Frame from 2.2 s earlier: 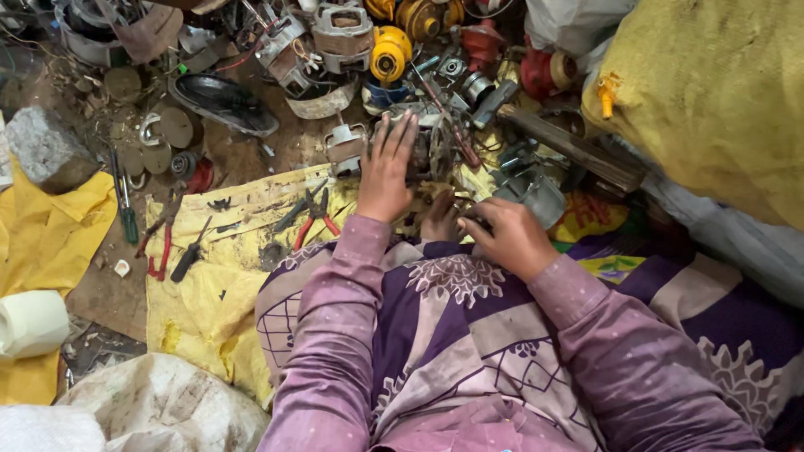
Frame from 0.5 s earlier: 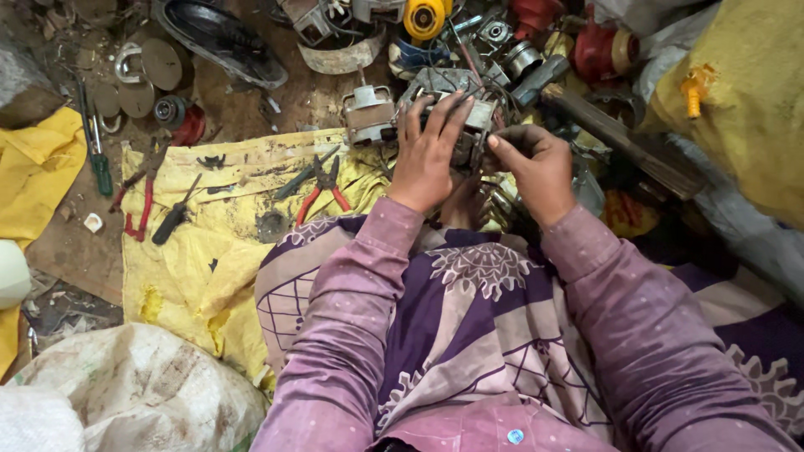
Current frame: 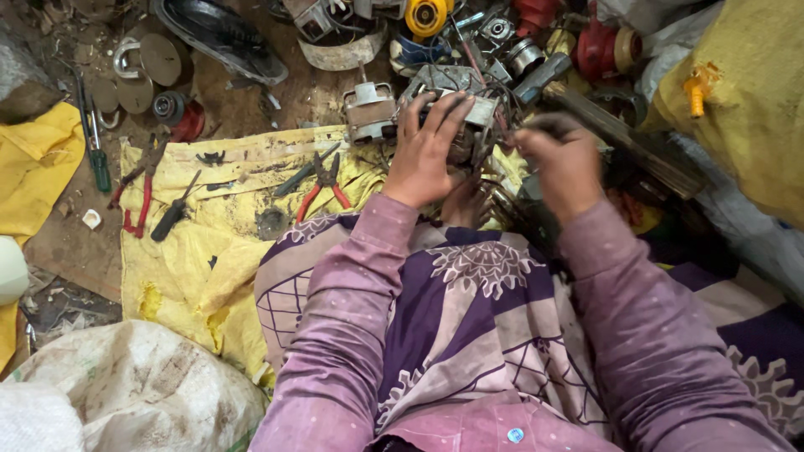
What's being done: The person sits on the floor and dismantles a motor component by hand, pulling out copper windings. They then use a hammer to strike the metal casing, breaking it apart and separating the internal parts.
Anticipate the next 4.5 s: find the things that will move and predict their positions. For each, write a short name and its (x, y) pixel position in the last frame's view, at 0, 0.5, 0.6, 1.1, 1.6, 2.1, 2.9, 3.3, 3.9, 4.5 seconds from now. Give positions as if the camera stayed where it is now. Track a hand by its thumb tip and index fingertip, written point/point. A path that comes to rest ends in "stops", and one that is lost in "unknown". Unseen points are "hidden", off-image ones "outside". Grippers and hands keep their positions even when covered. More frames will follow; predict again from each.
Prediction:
left hand: (460, 172)/(471, 100) (438, 161)/(471, 95) (444, 163)/(470, 94) (441, 163)/(471, 100) (439, 160)/(470, 99) (460, 174)/(466, 95) (442, 161)/(465, 92) stops
right hand: (524, 135)/(527, 127) (518, 147)/(512, 151) (493, 165)/(494, 161) (483, 178)/(487, 170) (485, 178)/(487, 167) (494, 165)/(495, 163) (500, 163)/(500, 158) (507, 155)/(505, 154) (499, 164)/(497, 154) (498, 162)/(496, 161)

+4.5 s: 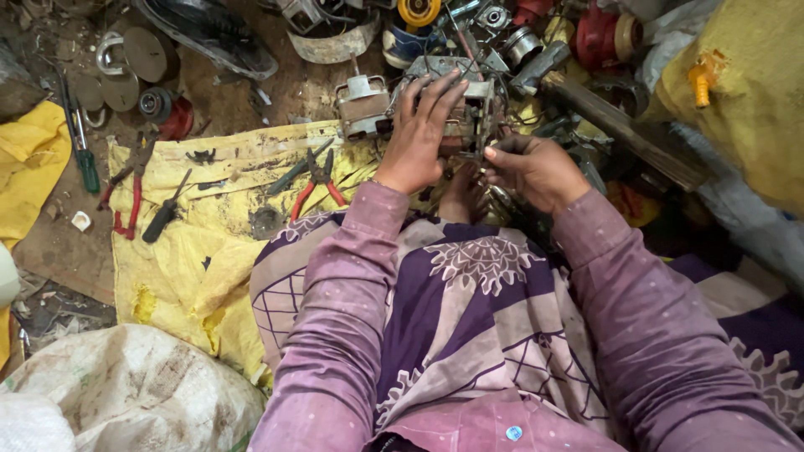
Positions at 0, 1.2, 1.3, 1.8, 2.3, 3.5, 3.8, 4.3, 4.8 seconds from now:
left hand: (431, 152)/(464, 83) (435, 152)/(462, 83) (431, 152)/(462, 83) (436, 154)/(461, 83) (433, 152)/(462, 86) (423, 156)/(458, 86) (428, 152)/(452, 82) (434, 144)/(451, 74) (438, 140)/(451, 71)
right hand: (493, 151)/(491, 150) (490, 152)/(489, 148) (494, 154)/(494, 146) (499, 152)/(499, 144) (501, 136)/(496, 147) (572, 122)/(559, 112) (579, 107)/(566, 101) (568, 103)/(560, 91) unknown

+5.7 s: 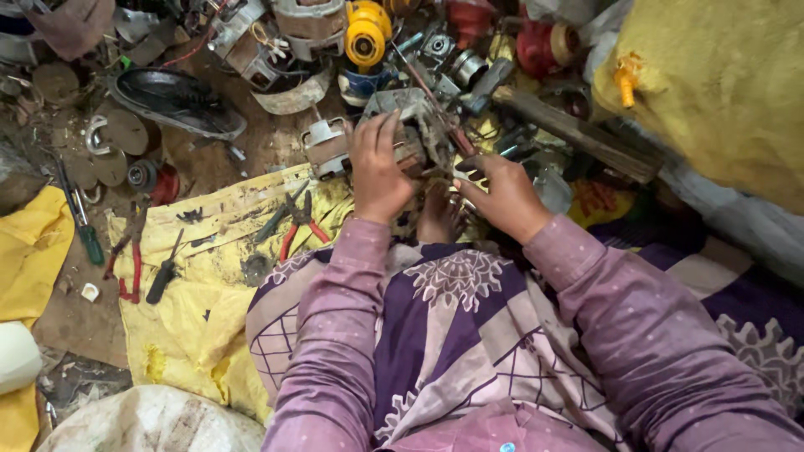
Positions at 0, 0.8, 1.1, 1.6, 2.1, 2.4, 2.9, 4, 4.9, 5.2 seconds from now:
metal motor with copper windings: (410, 141) (382, 160) (395, 164) (388, 158) (379, 167) (377, 157) (401, 179) (406, 184) (408, 190) (409, 191)
left hand: (425, 168)/(396, 110) (342, 150)/(372, 146) (375, 146)/(344, 137) (410, 183)/(352, 118) (399, 183)/(349, 125) (378, 175)/(351, 116) (409, 210)/(397, 134) (419, 209)/(390, 167) (422, 209)/(397, 163) (421, 209)/(400, 160)
right hand: (459, 183)/(467, 165) (459, 173)/(460, 160) (468, 165)/(469, 152) (454, 177)/(458, 164) (455, 180)/(460, 169) (454, 177)/(458, 165) (439, 171)/(437, 160) (451, 150)/(451, 140) (434, 168)/(434, 156) (434, 171)/(434, 155)

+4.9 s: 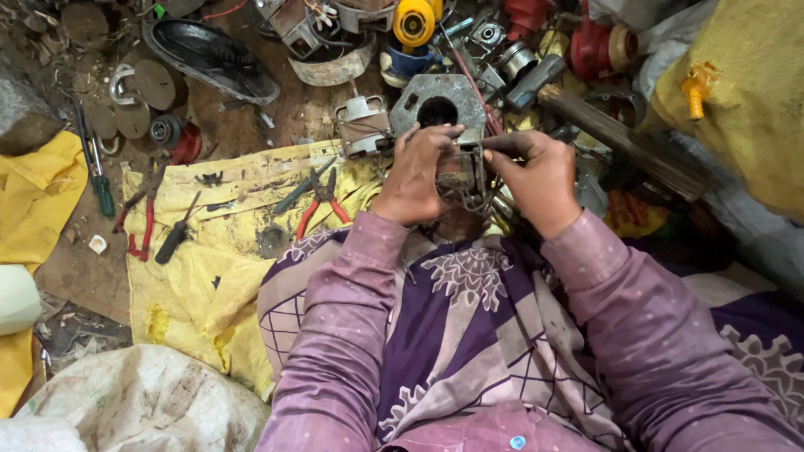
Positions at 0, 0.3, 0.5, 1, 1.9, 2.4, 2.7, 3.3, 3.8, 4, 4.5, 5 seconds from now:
metal motor with copper windings: (456, 175) (457, 175) (457, 177) (457, 169) (460, 173) (454, 159) (445, 145) (447, 151) (447, 155) stops
left hand: (466, 196)/(451, 145) (465, 196)/(455, 143) (460, 196)/(455, 144) (464, 197)/(452, 140) (452, 188)/(460, 135) (465, 192)/(448, 125) (459, 180)/(435, 115) (459, 178)/(445, 113) (461, 157)/(454, 145) (466, 173)/(459, 153) stops
right hand: (487, 155)/(489, 142) (487, 158)/(490, 141) (482, 166)/(490, 146) (495, 143)/(494, 132) (514, 134)/(514, 122) (490, 155)/(492, 144) (484, 163)/(487, 147) (481, 165)/(489, 148) (479, 164)/(477, 145) (479, 162)/(479, 142) (481, 157)/(485, 154) (482, 163)/(482, 159)

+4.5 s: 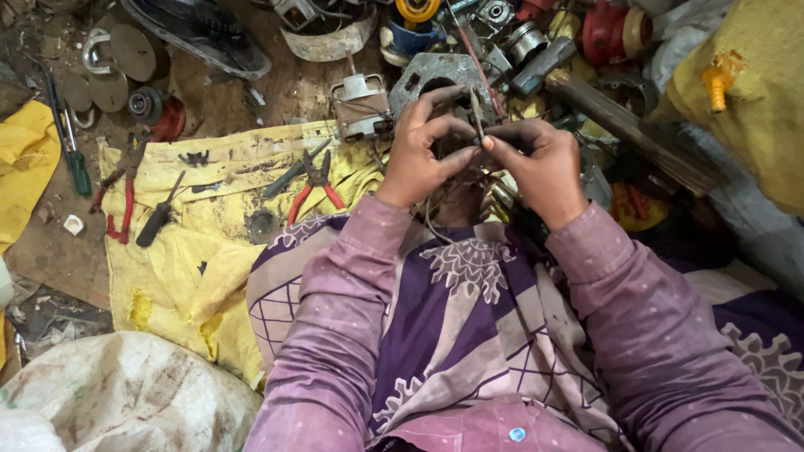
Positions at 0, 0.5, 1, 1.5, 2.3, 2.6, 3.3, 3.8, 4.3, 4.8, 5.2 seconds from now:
metal motor with copper windings: (456, 138) (457, 139) (457, 137) (455, 137) (458, 139) (459, 138) (459, 136) (459, 137) (463, 143) (440, 126) (447, 131)
left hand: (473, 156)/(465, 136) (472, 155)/(461, 139) (478, 145)/(457, 117) (474, 148)/(454, 117) (483, 178)/(470, 99) (483, 180)/(472, 100) (484, 178)/(467, 95) (485, 181)/(469, 110) (484, 180)/(473, 113) (460, 156)/(431, 97) (465, 163)/(439, 105)
right hand: (487, 141)/(491, 137) (487, 146)/(488, 142) (491, 145)/(492, 136) (488, 148)/(493, 138) (490, 156)/(489, 149) (491, 154)/(491, 141) (487, 147)/(489, 144) (491, 153)/(491, 145) (497, 163)/(498, 154) (595, 102)/(598, 93) (635, 64)/(622, 45)

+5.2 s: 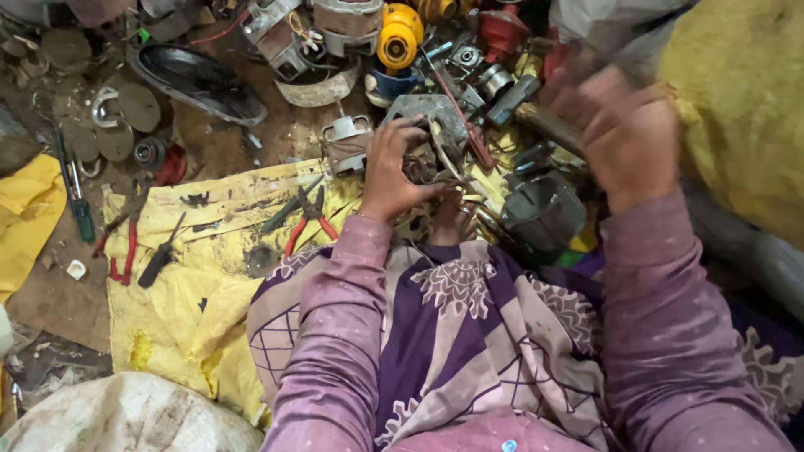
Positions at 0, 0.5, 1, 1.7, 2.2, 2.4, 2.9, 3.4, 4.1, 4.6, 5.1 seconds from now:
metal motor with copper windings: (430, 158) (428, 156) (436, 169) (435, 171) (437, 180) (436, 184) (431, 187) stops
left hand: (448, 186)/(421, 136) (449, 185)/(422, 125) (463, 203)/(436, 135) (440, 157)/(436, 147) (449, 166)/(445, 152) (451, 168)/(436, 158) (440, 173)/(435, 162) (439, 172)/(436, 154) (435, 171)/(426, 161) (436, 182)/(432, 156) (431, 146)/(420, 137)
right hand: (583, 93)/(571, 78) (508, 128)/(506, 116) (464, 160)/(468, 143) (460, 165)/(465, 145) (458, 177)/(463, 152) (455, 180)/(455, 141) (448, 182)/(439, 147) (449, 181)/(439, 144) (447, 177)/(437, 145) stops

